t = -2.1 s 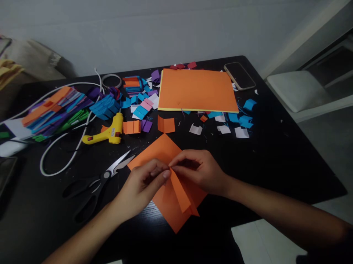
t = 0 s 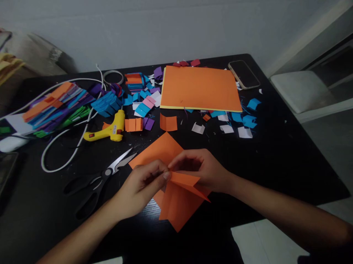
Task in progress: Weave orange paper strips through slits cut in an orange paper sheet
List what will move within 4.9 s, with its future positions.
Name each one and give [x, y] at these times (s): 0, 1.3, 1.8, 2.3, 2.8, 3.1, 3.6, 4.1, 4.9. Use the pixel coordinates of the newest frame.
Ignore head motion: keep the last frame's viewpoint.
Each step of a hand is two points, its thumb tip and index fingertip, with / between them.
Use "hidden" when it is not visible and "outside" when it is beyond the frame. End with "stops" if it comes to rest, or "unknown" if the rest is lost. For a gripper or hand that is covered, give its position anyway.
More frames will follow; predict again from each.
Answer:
folded orange paper strip: [182, 186] [179, 195] [184, 193] [183, 194] [182, 196] [182, 196] [182, 196] [182, 195] [179, 192]
left hand: [169, 173]/[165, 186] [171, 172]/[167, 179] [169, 173]/[169, 177] [170, 173]/[166, 181] [169, 175]/[167, 183] [170, 175]/[167, 183] [170, 174]/[166, 183] [170, 173]/[166, 182] [170, 171]/[169, 177]
right hand: [172, 176]/[169, 170] [175, 171]/[171, 169] [173, 172]/[172, 172] [173, 171]/[172, 173] [174, 169]/[171, 175] [172, 173]/[172, 176] [171, 173]/[171, 174] [174, 168]/[172, 171] [174, 171]/[173, 172]

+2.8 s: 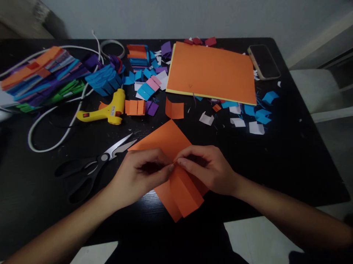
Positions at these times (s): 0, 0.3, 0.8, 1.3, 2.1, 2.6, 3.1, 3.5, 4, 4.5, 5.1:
folded orange paper strip: [185, 189] [185, 189] [185, 189] [185, 188] [182, 184] [182, 186] [182, 187] [182, 187] [181, 188] [178, 189] [183, 191]
right hand: [178, 160]/[174, 166] [175, 164]/[175, 168] [175, 164]/[174, 165] [178, 158]/[175, 162] [177, 162]/[177, 163] [179, 162]/[176, 163] [178, 163]/[177, 163] [178, 163]/[177, 163] [179, 163]/[177, 165] [180, 165]/[178, 169] [173, 172]/[175, 171]

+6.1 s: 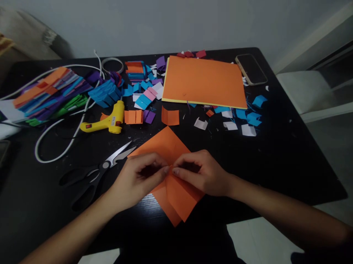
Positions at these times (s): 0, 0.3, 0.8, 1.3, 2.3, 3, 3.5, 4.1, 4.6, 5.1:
folded orange paper strip: [181, 194] [180, 196] [177, 184] [175, 182] [176, 187] [184, 189] [181, 191] [177, 201] [173, 199] [173, 200]
left hand: [168, 167]/[167, 175] [169, 168]/[168, 176] [166, 161]/[170, 162] [158, 171]/[166, 168] [161, 178]/[165, 176] [161, 178]/[168, 182] [168, 170]/[167, 182] [166, 176]/[168, 174] [165, 173]/[168, 172] [168, 174]/[170, 173]
right hand: [173, 172]/[173, 176] [172, 176]/[174, 180] [169, 172]/[172, 168] [173, 166]/[173, 162] [186, 185]/[170, 184] [179, 190]/[182, 186] [184, 184]/[184, 191] [179, 184]/[182, 194] [180, 167]/[176, 164] [170, 172]/[170, 169]

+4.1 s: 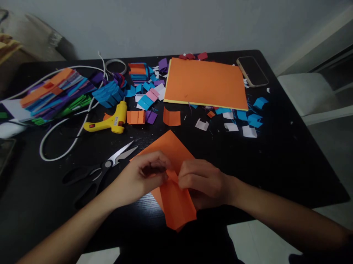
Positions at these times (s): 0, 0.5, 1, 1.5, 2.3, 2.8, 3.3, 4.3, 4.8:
folded orange paper strip: [178, 200] [173, 198] [174, 200] [174, 200] [175, 198] [176, 198] [176, 199] [171, 192] [170, 189]
right hand: [180, 184]/[183, 194] [181, 167]/[177, 164] [171, 171]/[171, 169] [173, 172]/[172, 167] [174, 175]/[177, 170] [184, 177]/[173, 173] [180, 177]/[170, 179] [173, 174]/[170, 169] [174, 174]/[171, 170]

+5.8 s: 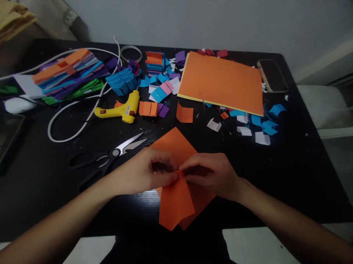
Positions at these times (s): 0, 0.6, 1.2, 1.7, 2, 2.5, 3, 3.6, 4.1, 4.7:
folded orange paper strip: [176, 199] [167, 200] [166, 199] [169, 197] [166, 197] [172, 197] [183, 192] [181, 208] [184, 209] [181, 211]
left hand: [176, 178]/[177, 179] [174, 178]/[180, 184] [177, 174]/[179, 170] [173, 166]/[178, 169] [172, 165]/[176, 169] [175, 168]/[177, 165] [177, 174]/[182, 166] [178, 181]/[178, 184] stops
right hand: [180, 178]/[181, 173] [179, 185]/[180, 177] [180, 186]/[183, 175] [182, 176]/[184, 174] [183, 178]/[185, 176] [183, 179]/[180, 169] [184, 180]/[180, 173] [183, 184]/[182, 177] [183, 184]/[181, 178] [181, 185]/[177, 180]

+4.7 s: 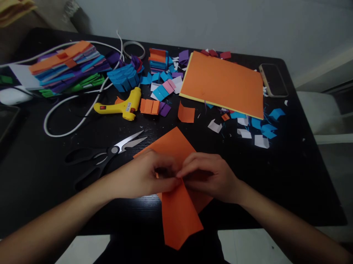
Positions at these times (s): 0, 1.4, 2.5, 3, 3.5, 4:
folded orange paper strip: [180, 211] [193, 190] [189, 188] [197, 179] [191, 181] [182, 185]
left hand: [177, 182]/[179, 186] [180, 160]/[177, 160] [183, 165]/[178, 162] [180, 164]/[176, 155] [176, 157]/[175, 155] [175, 160]/[174, 160]
right hand: [180, 185]/[177, 180] [185, 176]/[182, 168] [184, 170]/[184, 163] [188, 156]/[185, 155] [186, 162]/[179, 153] [183, 168]/[179, 158]

